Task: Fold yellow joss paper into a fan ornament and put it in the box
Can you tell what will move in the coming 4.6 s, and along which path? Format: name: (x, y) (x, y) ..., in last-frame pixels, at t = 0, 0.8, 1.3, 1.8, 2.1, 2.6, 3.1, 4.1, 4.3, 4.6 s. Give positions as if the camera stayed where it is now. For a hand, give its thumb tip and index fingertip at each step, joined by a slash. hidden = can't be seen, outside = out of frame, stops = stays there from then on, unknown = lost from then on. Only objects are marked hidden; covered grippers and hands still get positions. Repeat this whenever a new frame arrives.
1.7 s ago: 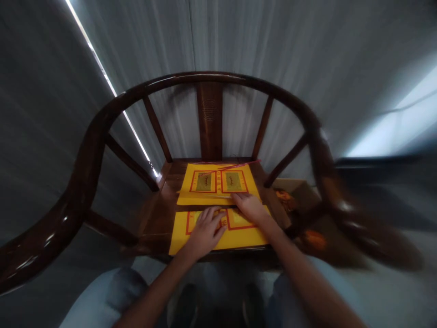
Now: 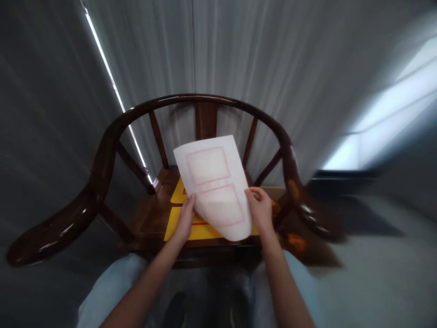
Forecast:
yellow joss paper sheet with gold squares: (215, 186) (218, 211) (215, 215) (215, 219) (214, 222) (210, 221) (215, 244) (218, 256) stops
left hand: (194, 193)/(197, 192) (195, 209)/(201, 204) (196, 211)/(201, 203) (205, 200)/(212, 200) (211, 197)/(220, 199) (210, 210)/(212, 205) (206, 206)/(206, 208) (207, 206)/(205, 202) (206, 205)/(204, 203) (203, 206)/(200, 205)
right hand: (247, 190)/(246, 191) (249, 194)/(233, 200) (251, 202)/(244, 203) (232, 211)/(227, 207) (215, 218)/(210, 214) (226, 198)/(228, 192) (214, 210)/(215, 203) (218, 209)/(218, 205) stops

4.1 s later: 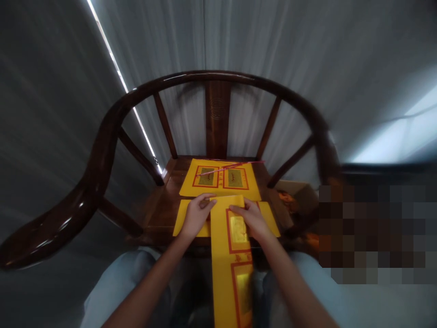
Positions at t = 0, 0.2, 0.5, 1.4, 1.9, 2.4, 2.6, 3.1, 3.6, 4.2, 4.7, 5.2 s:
yellow joss paper sheet with gold squares: (231, 258) (231, 257) (231, 259) (232, 256) (231, 259) (227, 255) (226, 255) (228, 252) (217, 248) (222, 244) (234, 243) (246, 231)
left hand: (219, 201)/(216, 197) (217, 200)/(214, 197) (213, 201)/(210, 199) (214, 200)/(210, 196) (216, 200)/(213, 197) (220, 199)/(218, 198) (224, 207)/(221, 209) (221, 211)/(218, 210) (214, 207)/(210, 205) (215, 208)/(210, 204) (230, 220)/(228, 220) (236, 214)/(234, 217)
right hand: (231, 205)/(231, 200) (231, 205)/(230, 200) (231, 205)/(229, 200) (229, 205)/(229, 201) (241, 195)/(239, 198) (240, 193)/(237, 194) (240, 194)/(236, 194) (239, 195)/(237, 200) (232, 202)/(230, 203) (231, 201)/(230, 201) (247, 201)/(243, 201) (253, 189)/(248, 195)

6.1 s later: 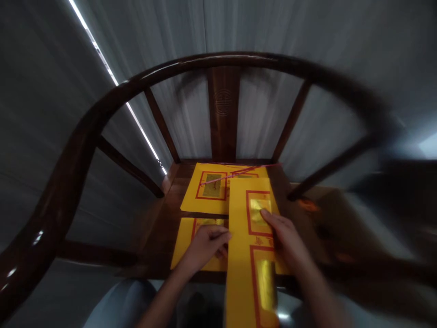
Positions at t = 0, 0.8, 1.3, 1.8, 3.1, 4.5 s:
yellow joss paper sheet with gold squares: (252, 243) (253, 249) (254, 240) (254, 240) (248, 236) (245, 234)
left hand: (233, 235)/(229, 243) (240, 238)/(231, 239) (241, 240)/(234, 240) (242, 238)/(233, 239) (234, 237)/(231, 240) (240, 244)/(244, 240)
right hand: (260, 212)/(255, 220) (253, 219)/(251, 221) (256, 216)/(254, 218) (255, 215)/(253, 215) (258, 217)/(254, 219) (251, 225)/(245, 222)

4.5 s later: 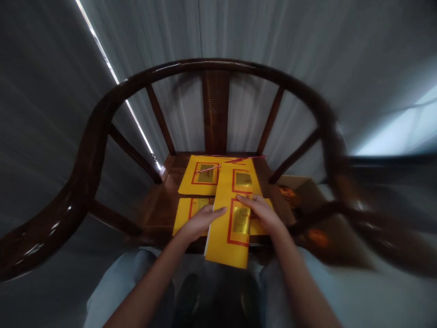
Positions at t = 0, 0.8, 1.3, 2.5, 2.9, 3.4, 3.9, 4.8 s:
yellow joss paper sheet with gold squares: (233, 203) (232, 196) (230, 195) (238, 189) (236, 191) (236, 186) (234, 186) (232, 185)
left hand: (228, 208)/(232, 209) (220, 200)/(218, 199) unknown
right hand: (238, 196)/(233, 197) (232, 201)/(228, 197) (234, 198)/(229, 198) (237, 200)/(234, 194) (236, 199)/(233, 196) (226, 221)/(223, 212) (231, 218)/(239, 223) (229, 217)/(230, 217)

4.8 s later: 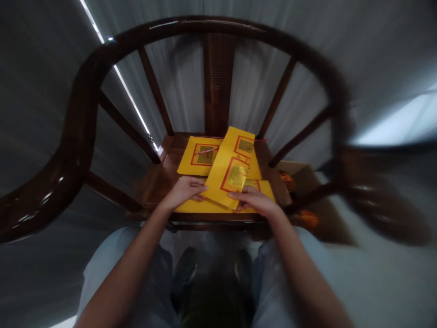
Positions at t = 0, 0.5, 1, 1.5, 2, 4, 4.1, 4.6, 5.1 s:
yellow joss paper sheet with gold squares: (231, 165) (228, 172) (233, 167) (232, 165) (234, 161) (223, 200) (220, 198) (221, 192) (220, 199)
left hand: (209, 189)/(209, 187) (209, 188)/(205, 186) (196, 185)/(202, 179) (209, 198)/(219, 180) (197, 203)/(218, 183) (174, 174)/(181, 177) (178, 175)/(183, 179) (181, 174)/(182, 176) (189, 175)/(191, 177)
right hand: (228, 195)/(228, 196) (222, 203)/(223, 210) (219, 206)/(218, 209) (214, 205)/(214, 209) (221, 179)/(226, 203) (281, 166)/(259, 170) (276, 167)/(257, 171) (266, 177)/(266, 173) (243, 186)/(241, 180)

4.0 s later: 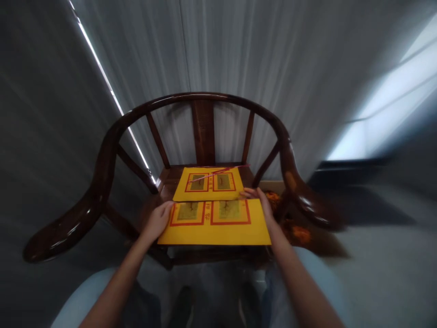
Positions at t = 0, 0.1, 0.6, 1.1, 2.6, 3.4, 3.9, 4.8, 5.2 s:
left hand: (171, 202)/(177, 204) (174, 203)/(179, 206) (177, 202)/(178, 204) (184, 202)/(186, 204) (210, 214)/(212, 209) (209, 213)/(212, 211) (212, 212)/(212, 212) (212, 207)/(213, 207) (211, 204)/(211, 206)
right hand: (256, 187)/(241, 191) (252, 188)/(240, 193) (247, 197)/(248, 194) (230, 207)/(228, 202) (223, 211)/(221, 208) (222, 211)/(218, 211) (222, 210)/(217, 212) (219, 207)/(219, 209) (219, 205)/(218, 207)

